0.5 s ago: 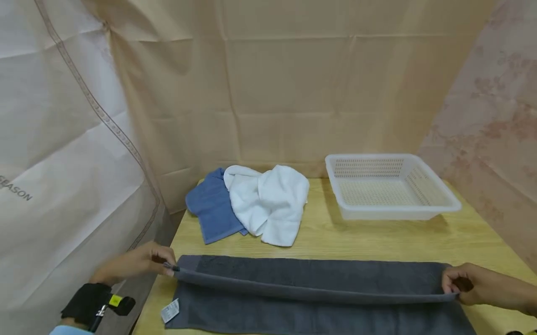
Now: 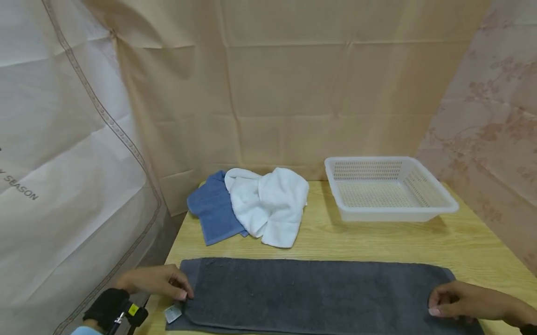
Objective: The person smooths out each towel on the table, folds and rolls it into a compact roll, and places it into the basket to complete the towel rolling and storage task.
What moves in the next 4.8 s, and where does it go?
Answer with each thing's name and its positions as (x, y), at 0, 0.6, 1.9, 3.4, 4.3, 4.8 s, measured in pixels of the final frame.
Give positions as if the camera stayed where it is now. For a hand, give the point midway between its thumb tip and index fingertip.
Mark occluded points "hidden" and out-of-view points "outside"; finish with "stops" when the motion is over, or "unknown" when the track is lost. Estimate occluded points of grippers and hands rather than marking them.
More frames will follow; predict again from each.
dark gray towel: (317, 296) (319, 293) (358, 264) (312, 271) (308, 267) (304, 273)
left hand: (189, 294) (200, 267) (280, 229) (254, 252) (257, 247) (261, 298)
right hand: (435, 303) (415, 268) (273, 246) (358, 251) (350, 248) (311, 235)

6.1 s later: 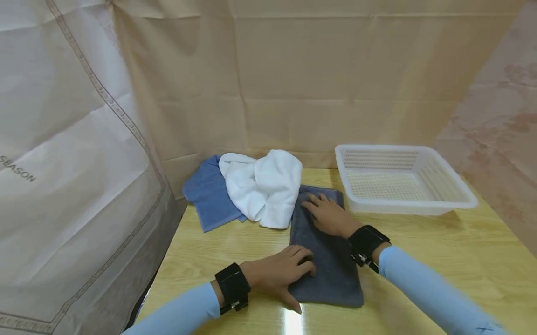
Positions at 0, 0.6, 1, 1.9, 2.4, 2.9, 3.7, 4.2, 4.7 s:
dark gray towel: (324, 249) (322, 242) (321, 239) (322, 236) (321, 237) (321, 239) (320, 239) (320, 247) (319, 245)
left hand: (308, 293) (300, 291) (304, 282) (303, 277) (307, 268) (304, 261) stops
right hand: (308, 214) (342, 304) (344, 289) (342, 282) (347, 276) (348, 269) (346, 275) (345, 268) (345, 269)

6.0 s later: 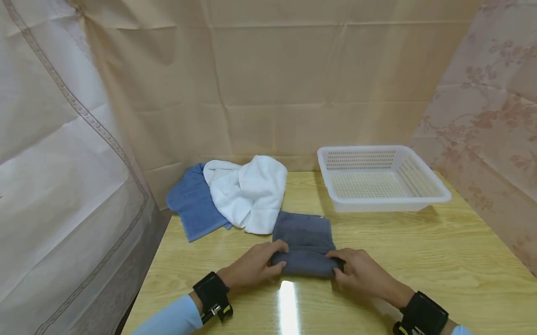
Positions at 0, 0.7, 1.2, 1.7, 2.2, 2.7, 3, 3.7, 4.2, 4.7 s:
right hand: (330, 263) (329, 262) (330, 264) (330, 265) (332, 260) (327, 266) (325, 260) (323, 252) (322, 261) (323, 263)

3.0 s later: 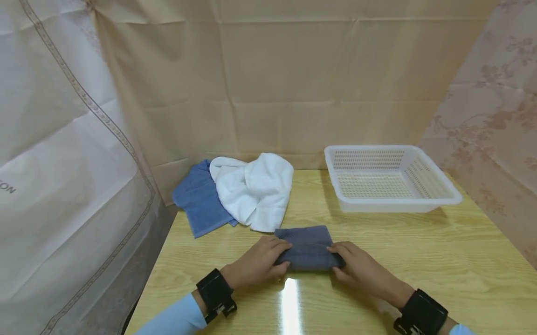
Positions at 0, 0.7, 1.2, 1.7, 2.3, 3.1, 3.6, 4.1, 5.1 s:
dark gray towel: (307, 250) (309, 253) (306, 253) (307, 255) (309, 260) (308, 259) (307, 267) (300, 263) (301, 257)
left hand: (292, 255) (292, 249) (290, 256) (290, 255) (293, 253) (292, 260) (296, 268) (294, 265) (288, 261)
right hand: (331, 260) (328, 252) (327, 260) (328, 263) (325, 256) (320, 261) (322, 272) (302, 264) (311, 256)

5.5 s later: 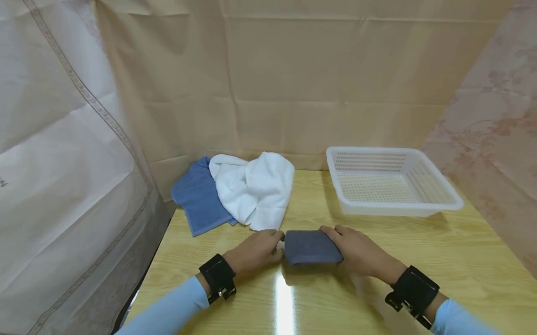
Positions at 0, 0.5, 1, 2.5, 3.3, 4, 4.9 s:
dark gray towel: (313, 247) (338, 186) (343, 177) (346, 163) (357, 163) stops
left hand: (285, 249) (328, 222) (348, 204) (349, 207) stops
right hand: (329, 246) (354, 194) (358, 185) (359, 171) (368, 172) stops

